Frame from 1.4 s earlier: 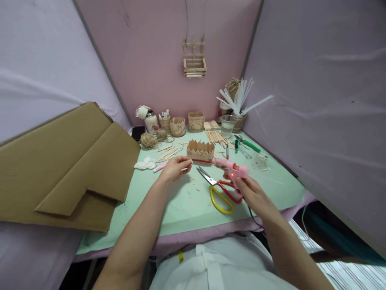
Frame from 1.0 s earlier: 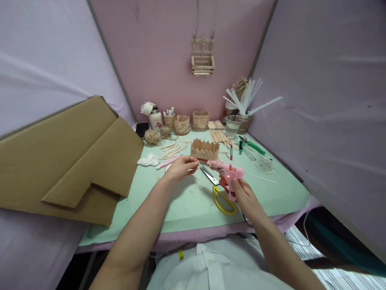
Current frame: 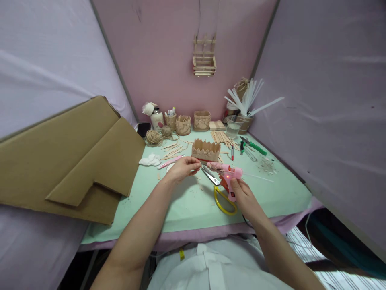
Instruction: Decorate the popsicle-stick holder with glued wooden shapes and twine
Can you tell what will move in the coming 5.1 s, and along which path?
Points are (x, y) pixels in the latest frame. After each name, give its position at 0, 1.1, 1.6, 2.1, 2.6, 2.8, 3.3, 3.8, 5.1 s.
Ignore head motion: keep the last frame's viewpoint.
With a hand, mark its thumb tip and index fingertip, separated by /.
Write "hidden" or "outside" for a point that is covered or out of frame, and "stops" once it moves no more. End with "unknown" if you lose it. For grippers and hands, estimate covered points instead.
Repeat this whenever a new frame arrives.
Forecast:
pink hot glue gun: (229, 174) (229, 174) (228, 174) (256, 172) (259, 178) stops
right hand: (230, 175)/(221, 181) (231, 176)/(222, 185) (229, 176)/(221, 185) (256, 175)/(262, 175) (207, 183)/(205, 187) (203, 185)/(202, 191) (202, 160)/(202, 161) stops

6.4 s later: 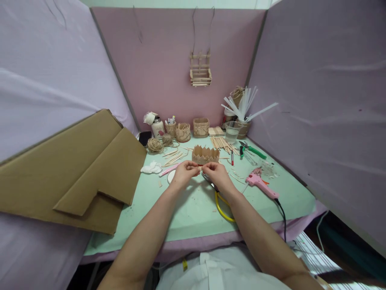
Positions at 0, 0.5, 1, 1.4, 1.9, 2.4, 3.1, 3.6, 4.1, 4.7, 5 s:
pink hot glue gun: (260, 183) (260, 183) (260, 183) (260, 183) (260, 183) (260, 183) (260, 183) (260, 183) (260, 183) (255, 179) (260, 175)
small wooden stick piece: (200, 168) (200, 168) (200, 168) (200, 167) (201, 167) (201, 168) (200, 166) (205, 167) (206, 169) (191, 156) (191, 165)
left hand: (203, 169)/(196, 166) (203, 169)/(197, 167) (203, 169)/(198, 167) (203, 167)/(198, 166) (202, 170)/(199, 169) (202, 170)/(199, 169) (196, 165)/(195, 165) (203, 168)/(202, 168) (206, 169)/(204, 171) (190, 156)/(189, 157) (189, 166)/(192, 166)
right hand: (202, 167)/(202, 170) (202, 168)/(203, 170) (202, 168)/(202, 171) (202, 167)/(202, 170) (202, 168)/(203, 171) (202, 168)/(202, 171) (206, 167)/(208, 170) (209, 168)/(212, 173) (211, 169)/(208, 171) (254, 185)/(261, 184) (260, 178)/(263, 181)

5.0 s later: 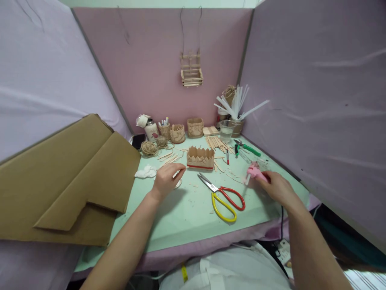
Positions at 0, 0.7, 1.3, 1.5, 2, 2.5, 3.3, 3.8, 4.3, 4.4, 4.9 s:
pink hot glue gun: (256, 173) (236, 182) (234, 184) (233, 183) (233, 184) (233, 184) (260, 178) (264, 183) stops
small wooden stick piece: (186, 168) (198, 183) (200, 184) (200, 185) (200, 185) (201, 185) (193, 172) (195, 175) (194, 176) (195, 174) (210, 168)
left hand: (183, 169)/(186, 168) (194, 186)/(200, 186) (196, 188)/(201, 188) (195, 188)/(201, 189) (195, 188)/(201, 189) (196, 188)/(201, 189) (190, 172)/(191, 174) (192, 175)/(193, 177) (191, 175)/(192, 174) (188, 172)/(190, 164) (187, 161)/(196, 154)
right hand: (255, 176)/(258, 179) (239, 185)/(234, 186) (237, 186)/(233, 190) (237, 186)/(233, 188) (236, 185)/(231, 198) (236, 185)/(232, 198) (259, 180)/(265, 181) (202, 173)/(202, 176) (197, 174)/(197, 177) (200, 173)/(200, 176) (212, 168)/(212, 172)

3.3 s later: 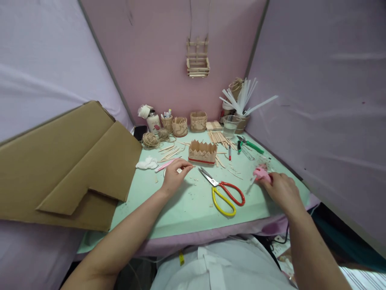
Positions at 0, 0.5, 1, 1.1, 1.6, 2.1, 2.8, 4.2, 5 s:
small wooden stick piece: (195, 166) (197, 169) (195, 170) (197, 168) (212, 162) (206, 156) (196, 148) (196, 148) (214, 152)
left hand: (192, 166)/(193, 167) (193, 168)/(194, 171) (192, 168)/(193, 168) (189, 166)/(192, 158) (188, 154)/(198, 148) (191, 155)/(198, 154) (192, 155)/(195, 150) (192, 152)/(191, 151) (197, 151)/(195, 152)
right hand: (260, 177)/(266, 178) (204, 167)/(204, 170) (198, 168)/(198, 171) (201, 167)/(201, 170) (214, 163)/(214, 167) (209, 155)/(208, 158) (199, 150)/(198, 152) (201, 150)/(199, 152) (217, 151)/(215, 153)

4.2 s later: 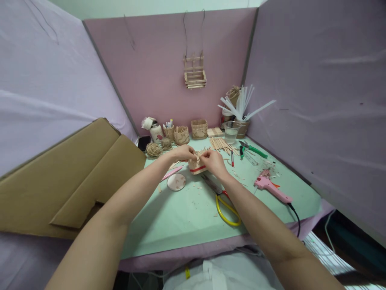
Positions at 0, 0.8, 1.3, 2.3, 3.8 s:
zigzag-edged popsicle-stick holder with red stripe: (198, 163) (204, 160) (205, 161) (204, 158) (202, 158)
small wooden stick piece: (198, 156) (216, 160) (218, 159) (226, 163) (209, 183)
left hand: (194, 161)/(194, 159) (199, 160)/(197, 161) (200, 160)/(197, 161) (193, 162)/(195, 159) (209, 181)/(206, 180)
right hand: (203, 158)/(201, 160) (218, 159)/(216, 161) (220, 160)/(219, 162) (227, 164)/(226, 167) (235, 185)/(234, 184)

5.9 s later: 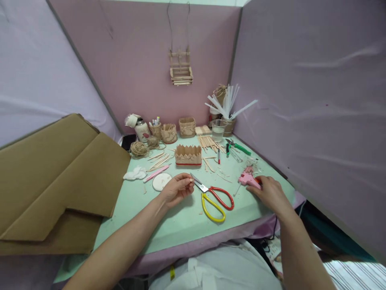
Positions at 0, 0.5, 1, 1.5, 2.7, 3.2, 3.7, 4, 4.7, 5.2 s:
pink hot glue gun: (249, 180) (259, 169) (228, 190) (223, 191) (222, 190) (222, 190) (225, 191) (250, 178) (248, 175) (248, 175)
small wooden stick piece: (193, 180) (191, 179) (190, 178) (190, 180) (190, 180) (190, 180) (188, 177) (176, 166) (171, 163) (169, 162)
left hand: (191, 180)/(190, 178) (190, 179)/(188, 176) (188, 179)/(186, 171) (189, 181)/(187, 172) (189, 181)/(188, 173) (189, 181)/(188, 173) (188, 177)/(185, 170) (176, 166)/(172, 162) (170, 162)/(166, 159) (168, 161)/(163, 158)
right hand: (248, 185)/(254, 181) (257, 174)/(251, 173) (229, 197)/(219, 195) (225, 197)/(217, 197) (224, 196)/(215, 194) (224, 196)/(216, 198) (228, 195)/(223, 198) (249, 180)/(251, 182) (197, 166)/(204, 138) (190, 165)/(201, 142)

